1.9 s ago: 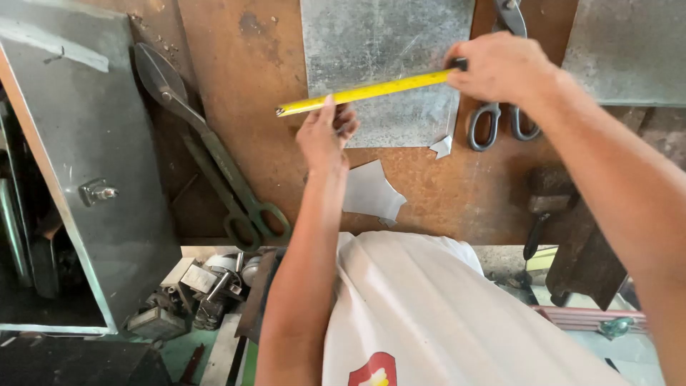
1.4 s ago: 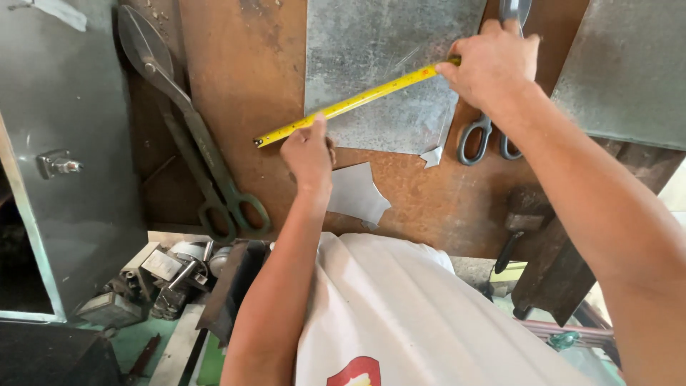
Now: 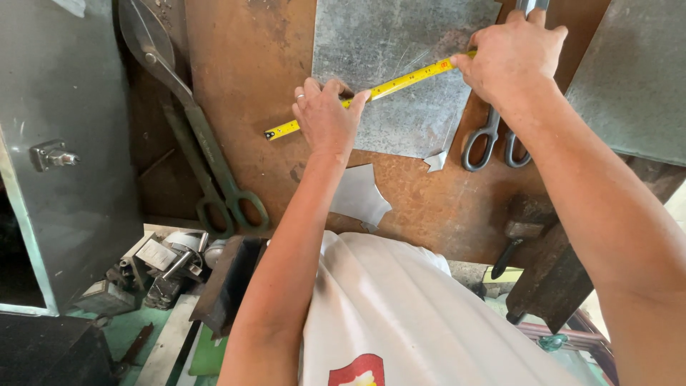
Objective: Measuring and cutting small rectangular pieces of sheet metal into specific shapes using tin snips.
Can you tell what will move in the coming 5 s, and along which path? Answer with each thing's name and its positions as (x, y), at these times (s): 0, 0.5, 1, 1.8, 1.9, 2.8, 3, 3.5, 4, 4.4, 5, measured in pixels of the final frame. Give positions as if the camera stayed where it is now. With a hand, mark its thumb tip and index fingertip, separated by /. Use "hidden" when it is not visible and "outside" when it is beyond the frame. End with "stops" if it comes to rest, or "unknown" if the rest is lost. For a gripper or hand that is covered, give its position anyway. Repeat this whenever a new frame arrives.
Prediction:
tape measure with yellow blade: (467, 57) (465, 52) (462, 40) (450, 41) (450, 43) (447, 44) (487, 86) (478, 240) (513, 229) (527, 233) (527, 233)
small notched metal template: (435, 161) (435, 161) (435, 161) (435, 161) (435, 161) (435, 161) (435, 161) (435, 161) (435, 161) (460, 150) (395, 121)
left hand: (365, 96)/(346, 97) (366, 91)/(343, 97) (367, 89)/(344, 96) (360, 80)/(335, 83) (359, 78)/(333, 83) (357, 82)/(331, 88) (365, 106)/(338, 113) (461, 221)/(449, 207) (403, 216)/(391, 211) (436, 201)/(426, 194) (401, 124)/(405, 124)
right hand: (454, 62)/(478, 53) (451, 59)/(477, 51) (449, 45)/(473, 41) unknown

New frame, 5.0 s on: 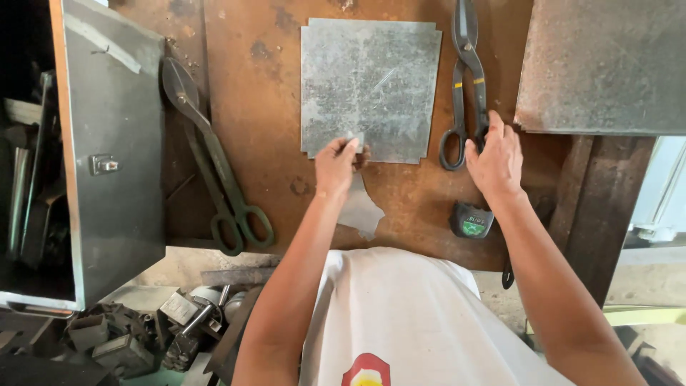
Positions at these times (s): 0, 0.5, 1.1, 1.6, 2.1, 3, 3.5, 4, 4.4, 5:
small notched metal template: (355, 143) (331, 112) (324, 109) (306, 122) (307, 129) (306, 135) (344, 144) (403, 113) (401, 76) (404, 75)
tin snips with yellow bands: (468, 80) (465, 89) (358, 156) (419, 135) (531, 76) stops
notched galvanized sheet: (606, 56) (606, 56) (606, 56) (606, 56) (606, 56) (594, 41) (391, 80) stops
left hand: (357, 141)/(361, 143) (328, 116)/(331, 113) (319, 111)/(318, 106) (300, 117)/(302, 118) (307, 121)/(306, 124) (299, 131)/(299, 133) (339, 137)/(337, 135) (388, 117)/(395, 119) stops
right hand: (472, 142)/(497, 114) (454, 144)/(452, 130) (365, 190)/(373, 201) (401, 172)/(409, 170) (583, 118)/(640, 107) (642, 26)/(668, 20) (450, 97)/(464, 91) (400, 110)/(403, 109) (401, 77)/(405, 74) (404, 76)/(409, 52)

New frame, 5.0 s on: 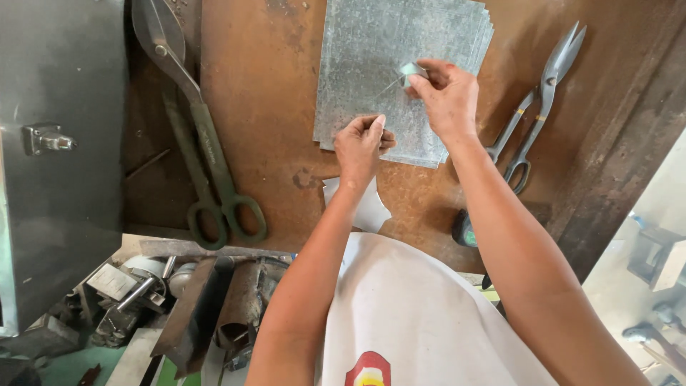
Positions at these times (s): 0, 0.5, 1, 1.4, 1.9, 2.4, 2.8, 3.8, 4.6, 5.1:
small notched metal template: (411, 74) (408, 72) (404, 70) (402, 70) (376, 76) (369, 72) (396, 52) (400, 74) (402, 74) (418, 86)
left hand: (381, 117)/(384, 121) (382, 116)/(385, 120) (380, 116)/(383, 121) (380, 113)/(383, 118) (380, 88)/(371, 82) (369, 73)/(362, 72) (381, 39)/(380, 41) (407, 84)/(424, 82) (405, 82)/(422, 81) (413, 87)/(415, 100)
right hand: (414, 79)/(425, 51) (409, 80)/(419, 67) (407, 76)/(416, 70) (404, 71)/(413, 67) (399, 77)/(393, 78) (384, 71)/(381, 72) (397, 69)/(407, 69) (405, 73)/(419, 76) (406, 72)/(417, 77) (422, 85)/(425, 99)

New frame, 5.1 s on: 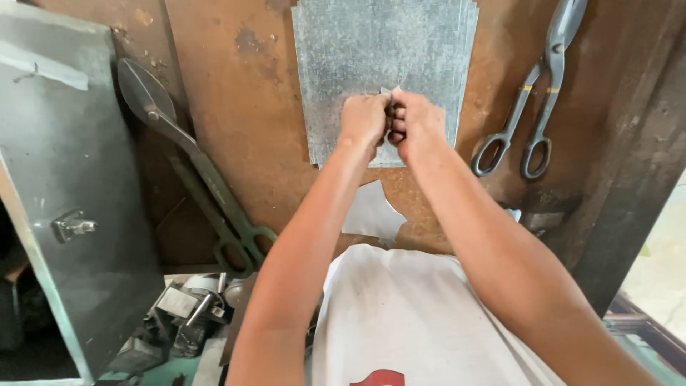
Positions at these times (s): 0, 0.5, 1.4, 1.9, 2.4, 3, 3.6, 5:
small notched metal template: (391, 94) (390, 94) (397, 92) (402, 91) (431, 126) (457, 128) (545, 75) (573, 136)
notched galvanized sheet: (384, 77) (384, 77) (384, 77) (384, 77) (384, 77) (373, 92) (481, 42) (510, 98)
left hand: (386, 96)/(392, 110) (385, 91)/(381, 109) (360, 87)/(365, 85) (399, 86)/(401, 102) (325, 135)/(293, 126) (302, 106)/(280, 104) (313, 116)/(298, 114) (318, 91)/(319, 102)
right hand: (396, 91)/(402, 107) (398, 93)/(399, 112) (527, 134)/(532, 137) (467, 136)/(456, 138) (441, 129)/(444, 123) (462, 126)/(457, 132) (555, 74)/(557, 74) (588, 133)/(581, 145)

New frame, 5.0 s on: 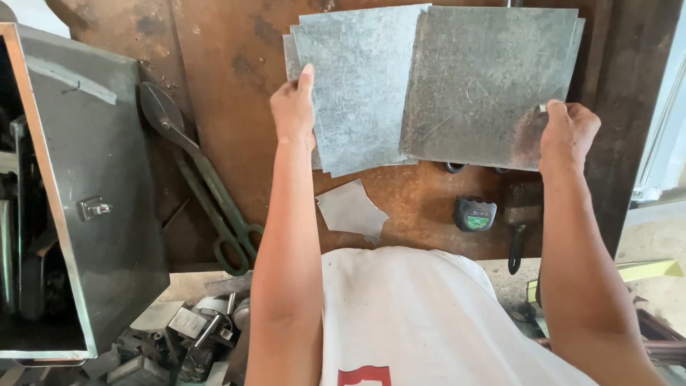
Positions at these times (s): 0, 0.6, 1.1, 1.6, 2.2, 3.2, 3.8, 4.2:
small notched metal template: (543, 108) (440, 96) (401, 109) (375, 96) (370, 96) hidden (368, 87) (346, 102)
notched galvanized sheet: (489, 88) (387, 87) hidden hidden hidden hidden hidden hidden
bunch of notched galvanized sheets: (359, 88) (234, 84) (362, 97) (372, 96) stops
left hand: (307, 71)/(309, 85) (133, 81)/(160, 126) (287, 99)/(284, 114) (376, 125)/(379, 113) (380, 126)/(375, 111) (345, 123)/(341, 128) (342, 77)/(341, 76) (367, 145)/(362, 150)
right hand: (556, 104)/(552, 117) (448, 94)/(444, 96) (402, 114)/(407, 111) (379, 101)/(388, 95) (373, 99)/(381, 98) (356, 114)/(353, 115) (364, 92)/(373, 88) (363, 102)/(360, 101)

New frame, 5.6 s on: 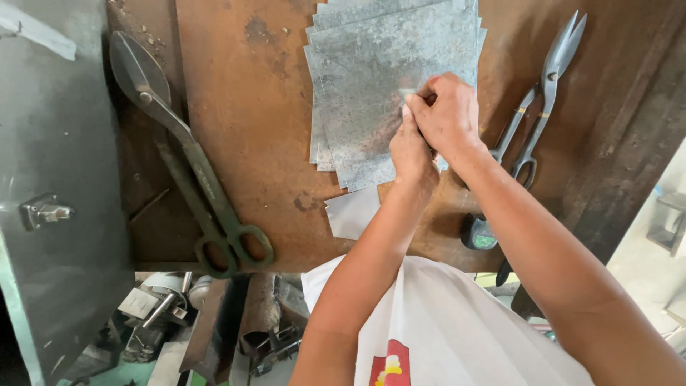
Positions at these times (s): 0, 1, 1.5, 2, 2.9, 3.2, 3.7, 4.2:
left hand: (405, 105)/(432, 109) (405, 101)/(413, 116) (412, 96)/(415, 112) (408, 97)/(398, 109) (400, 100)/(407, 113) (402, 96)/(407, 109) (402, 92)/(398, 110) (407, 83)/(400, 79)
right hand: (411, 98)/(422, 99) (421, 97)/(424, 109) (425, 95)/(429, 111) (420, 101)/(418, 112) (416, 97)/(414, 113) (415, 96)/(411, 111) (514, 126)/(506, 134) (575, 165)/(569, 176)

